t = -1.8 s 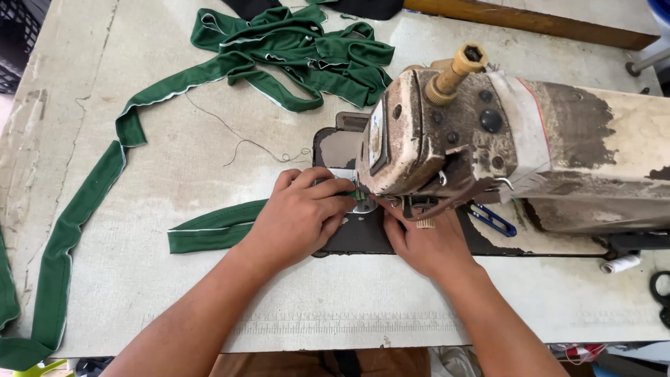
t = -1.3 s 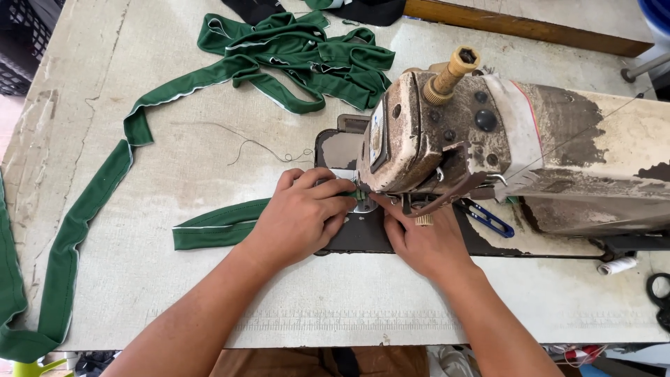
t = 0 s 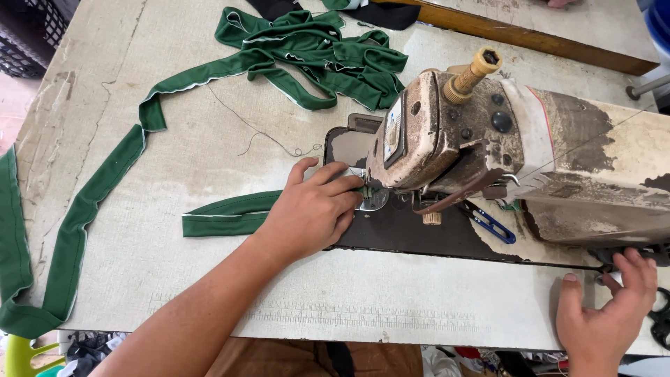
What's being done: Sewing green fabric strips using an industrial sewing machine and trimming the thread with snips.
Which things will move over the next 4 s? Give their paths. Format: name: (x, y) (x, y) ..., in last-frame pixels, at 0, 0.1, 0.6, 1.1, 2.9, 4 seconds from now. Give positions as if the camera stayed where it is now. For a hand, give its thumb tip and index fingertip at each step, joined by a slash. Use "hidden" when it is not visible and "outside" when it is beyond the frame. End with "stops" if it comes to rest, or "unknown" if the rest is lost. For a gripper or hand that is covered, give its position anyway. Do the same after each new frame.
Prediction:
green fabric strip: (247, 213) (247, 213) (247, 213) (248, 212) (272, 203) (272, 203)
green fabric strip: (66, 262) (66, 262) (66, 262) (66, 262) outside outside
long chain of green fabric strips: (211, 70) (211, 70) (211, 70) (211, 70) (204, 75) (115, 179)
blue thread snips: (490, 224) (490, 224) (490, 224) (490, 224) (490, 224) outside
left hand: (353, 206)/(357, 200) (353, 206)/(356, 201) (353, 204)/(359, 194) (353, 210)/(357, 204) (154, 161)/(145, 132) (126, 340)/(131, 352)
right hand: (576, 279)/(621, 259) (576, 280)/(620, 259) (590, 285)/(599, 259) (586, 285)/(612, 261) (557, 323)/(552, 309) (230, 367)/(237, 327)

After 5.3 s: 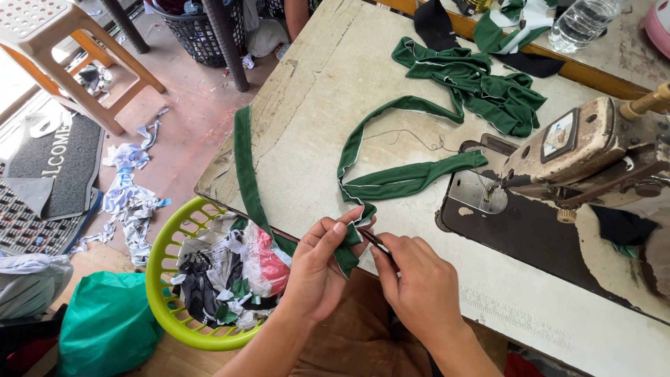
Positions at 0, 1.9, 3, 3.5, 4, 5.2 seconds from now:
green fabric strip: (256, 215) (351, 268) (407, 273) (416, 323) (501, 333) (505, 336)
blue thread snips: (382, 249) (555, 277) stops
left hand: (343, 225)/(336, 238) outside/(556, 368) (327, 107)/(320, 107) (401, 168)/(395, 167) (493, 317)/(493, 310) (497, 339)/(493, 326)

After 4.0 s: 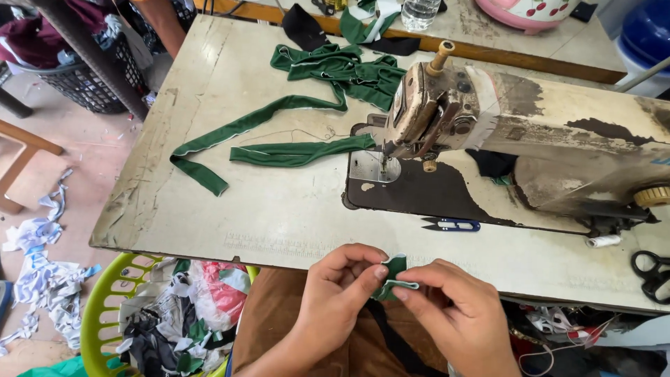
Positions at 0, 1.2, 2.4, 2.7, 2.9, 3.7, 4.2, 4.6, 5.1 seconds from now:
green fabric strip: (389, 281) (390, 282) (367, 288) (393, 274) (371, 263) (315, 183) (291, 183) stops
left hand: (383, 270)/(383, 264) (383, 287)/(378, 277) (384, 292)/(380, 286) (385, 303)/(387, 296) (327, 302)/(325, 302) (248, 180)/(246, 174) (374, 182)/(374, 177) (373, 171)/(372, 173) (377, 174)/(378, 177)
right hand: (398, 290)/(399, 279) (395, 288)/(399, 282) (392, 289)/(385, 263) (430, 252)/(424, 240) (435, 221)/(431, 212) (394, 178)/(401, 186) (399, 186)/(395, 183) (410, 189)/(405, 181) (407, 191)/(403, 183)

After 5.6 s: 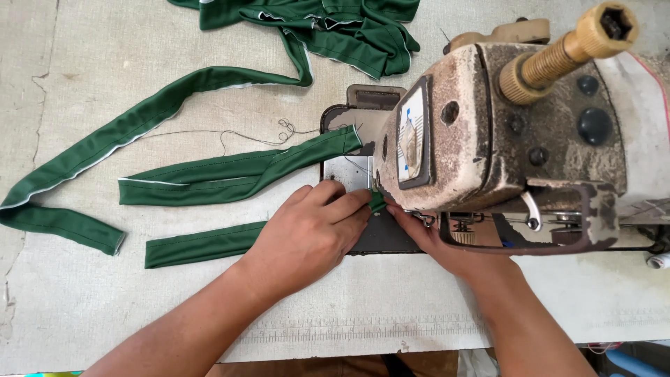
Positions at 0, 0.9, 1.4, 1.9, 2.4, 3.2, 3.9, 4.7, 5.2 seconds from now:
right hand: (402, 210)/(396, 195) (395, 211)/(391, 196) (382, 209)/(379, 193) (384, 211)/(381, 197) (382, 211)/(381, 197) (377, 210)/(378, 196) (376, 214)/(378, 200) (395, 220)/(393, 207) (406, 219)/(404, 207)

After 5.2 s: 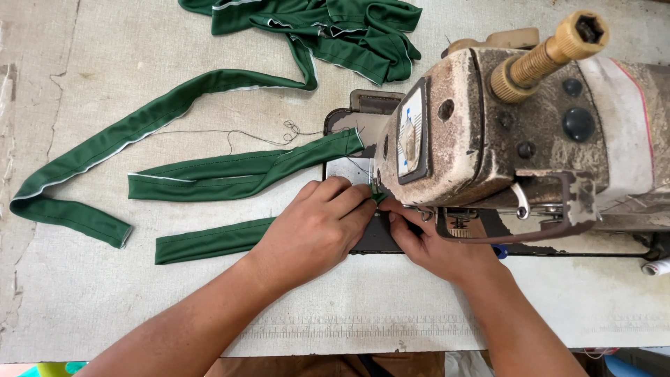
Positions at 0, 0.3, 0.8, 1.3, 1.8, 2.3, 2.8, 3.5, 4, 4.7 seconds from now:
right hand: (406, 218)/(404, 206) (392, 214)/(386, 196) (396, 213)/(398, 204) (391, 214)/(394, 206) (391, 214)/(396, 206) (390, 216)/(397, 207) (407, 214)/(397, 200) (401, 212)/(403, 205) (408, 213)/(410, 210) (400, 218)/(411, 214)

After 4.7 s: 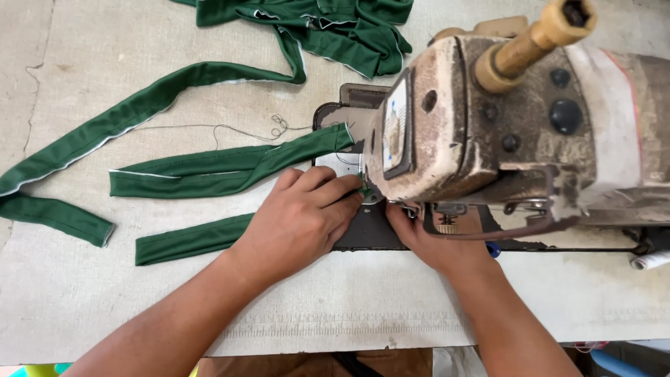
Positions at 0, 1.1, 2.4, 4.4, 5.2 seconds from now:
green fabric strip: (218, 235) (216, 236) (214, 239) (240, 223) (240, 223)
long chain of green fabric strips: (151, 101) (151, 101) (151, 101) (151, 101) (135, 207)
blue thread snips: (492, 249) (492, 249) (492, 249) (492, 249) (476, 261)
left hand: (356, 208)/(359, 203) (349, 205)/(356, 195) (350, 209)/(356, 196) (114, 129)/(120, 84) (73, 327)/(59, 318)
right hand: (391, 216)/(402, 212) (598, 253)/(642, 234) (635, 277)/(617, 244) (539, 275)/(534, 237) (473, 248)/(470, 234)

